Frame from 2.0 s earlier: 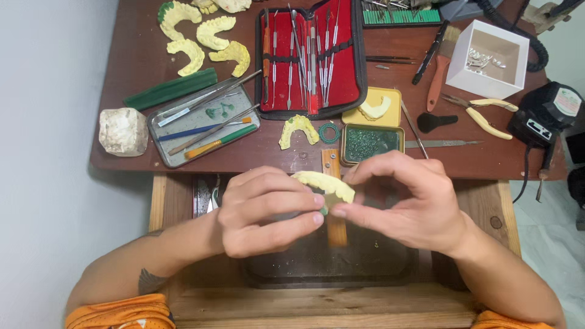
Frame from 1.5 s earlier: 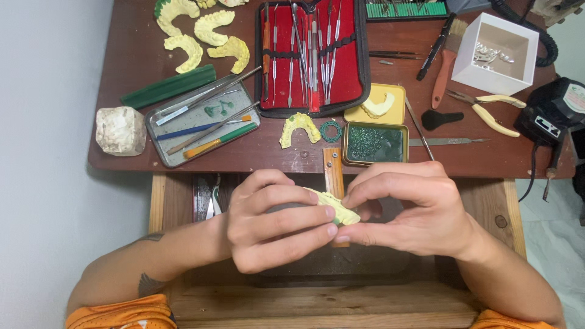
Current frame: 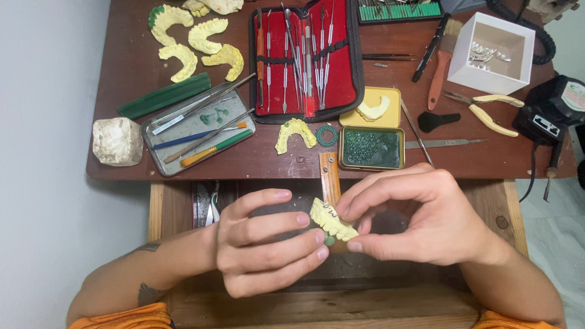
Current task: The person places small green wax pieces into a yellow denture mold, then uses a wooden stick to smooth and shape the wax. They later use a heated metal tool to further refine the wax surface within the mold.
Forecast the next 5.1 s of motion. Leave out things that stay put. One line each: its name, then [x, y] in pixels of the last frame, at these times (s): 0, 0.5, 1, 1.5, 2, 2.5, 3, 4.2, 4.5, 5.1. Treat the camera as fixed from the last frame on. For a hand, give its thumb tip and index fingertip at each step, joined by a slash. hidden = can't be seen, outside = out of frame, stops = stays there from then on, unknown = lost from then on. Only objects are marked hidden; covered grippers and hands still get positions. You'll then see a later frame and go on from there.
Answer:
yellow denture mold: [333, 221] [331, 223] [332, 221] [336, 227] [336, 240] [344, 209] [331, 194] [345, 234] [343, 240] [346, 247]
small green wax piece: [329, 240] [330, 236] [330, 230] [338, 239] [344, 247] [347, 215] [337, 213] [335, 233] [334, 239] [330, 245]
left hand: [313, 251]/[324, 251] [319, 250]/[326, 246] [322, 241]/[330, 238] [325, 242]/[331, 234] [335, 266]/[326, 228] [332, 240]/[325, 222] [327, 235]/[328, 225] [308, 233]/[325, 225] [309, 238]/[322, 235] [310, 246]/[319, 241]
right hand: [347, 249]/[344, 222] [345, 250]/[340, 223] [346, 244]/[340, 228] [349, 244]/[341, 232] [354, 242]/[351, 238] [370, 224]/[357, 236] [327, 236]/[339, 210] [353, 242]/[350, 222] [351, 247]/[352, 228] [351, 245]/[350, 229]

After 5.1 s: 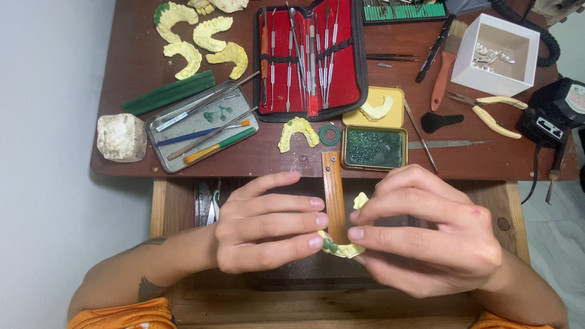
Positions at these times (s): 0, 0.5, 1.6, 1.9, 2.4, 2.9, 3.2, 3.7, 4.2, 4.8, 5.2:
yellow denture mold: [346, 249] [345, 249] [345, 242] [345, 244] [340, 233] [342, 233] [344, 237] stops
small green wax piece: [330, 246] [331, 243] [333, 248] [333, 249] [323, 231] [329, 232] [328, 237] [330, 240] [331, 239] [329, 237] [331, 243]
left hand: [310, 247]/[319, 242] [311, 240]/[325, 232] [321, 252]/[327, 244] [316, 250]/[325, 245] [332, 256]/[329, 241] [329, 257]/[333, 266] [319, 241]/[318, 230] [321, 246]/[319, 235] [329, 262]/[320, 242] [330, 266]/[319, 241] [329, 253]/[317, 247]
right hand: [351, 247]/[350, 231] [347, 256]/[350, 232] [351, 244]/[344, 224] [352, 243]/[344, 226] [346, 239]/[339, 219] [349, 236]/[344, 218] [352, 241]/[347, 222] [352, 239]/[344, 221] [352, 246]/[342, 223] [352, 254]/[353, 231] [352, 248]/[344, 230]

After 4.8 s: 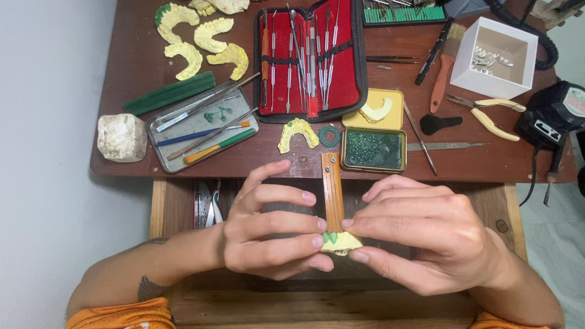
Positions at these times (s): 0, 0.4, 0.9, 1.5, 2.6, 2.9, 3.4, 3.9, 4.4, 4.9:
yellow denture mold: [343, 241] [342, 242] [343, 225] [337, 228] [341, 232] [342, 234] [342, 235] [342, 234] [344, 235] [342, 225]
left hand: [330, 266]/[319, 242] [329, 254]/[317, 247] [324, 247]/[318, 245] [301, 249]/[302, 249] [320, 241]/[314, 225] [316, 234]/[325, 232] [325, 239]/[329, 238] [322, 238]/[331, 241] [315, 240]/[331, 244] [305, 249]/[305, 251]
right hand: [351, 254]/[353, 232] [352, 248]/[343, 230] [358, 238]/[348, 225] [352, 223]/[354, 239] [351, 244]/[352, 247] [354, 244]/[355, 245] [347, 245]/[351, 246] [355, 246]/[349, 242] [353, 247]/[352, 246] [358, 219]/[358, 235]

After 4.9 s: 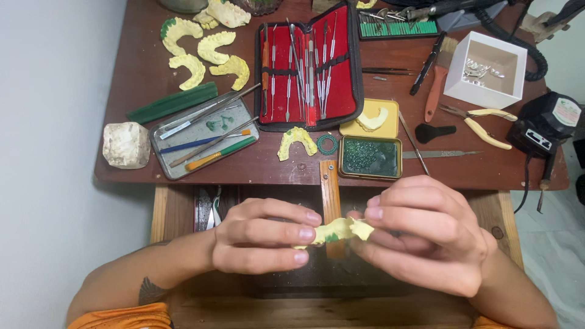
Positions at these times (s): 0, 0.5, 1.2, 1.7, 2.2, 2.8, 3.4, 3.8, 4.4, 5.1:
yellow denture mold: [338, 229] [342, 237] [334, 238] [317, 229] [325, 224] [338, 217] [344, 210] [343, 214] [340, 221] [342, 213]
small green wax piece: [332, 238] [335, 243] [335, 244] [334, 233] [336, 225] [326, 208] [326, 212] hidden hidden [309, 158]
left hand: [302, 253]/[303, 254] [307, 269]/[306, 275] [301, 269]/[300, 272] [315, 259]/[300, 272] [324, 251]/[293, 229] [320, 210]/[321, 199] [332, 227]/[328, 210] [328, 224]/[325, 216] [318, 175]/[316, 175] [332, 227]/[331, 210]
right hand: [354, 224]/[353, 239] [369, 244]/[361, 244] [359, 240]/[361, 233] [344, 220]/[337, 214] [353, 223]/[346, 210] [345, 227]/[349, 209] [354, 211]/[352, 195] [352, 214]/[347, 200] [358, 219]/[358, 209] [366, 219]/[367, 198]

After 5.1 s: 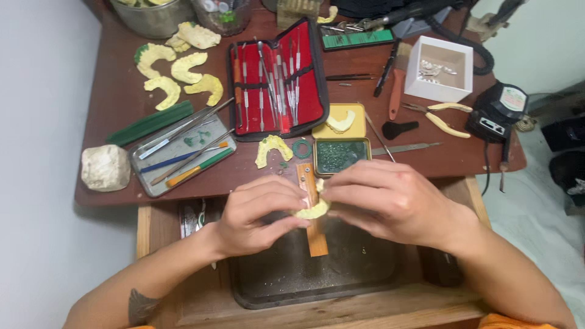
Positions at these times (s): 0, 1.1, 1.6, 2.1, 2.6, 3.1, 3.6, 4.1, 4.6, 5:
yellow denture mold: [314, 208] [305, 205] [293, 201] [292, 211] [291, 215] [310, 203] [312, 203] stops
black-handled heated wax pen: [505, 152] hidden [401, 133] [401, 144] [402, 147] [403, 149] [400, 151] [410, 146] [422, 140] [422, 139]
left hand: [307, 223]/[303, 206] [301, 221]/[302, 204] [305, 215]/[300, 195] [307, 227]/[301, 208] [308, 232]/[302, 209] [314, 213]/[318, 202] [316, 214]/[322, 197] stops

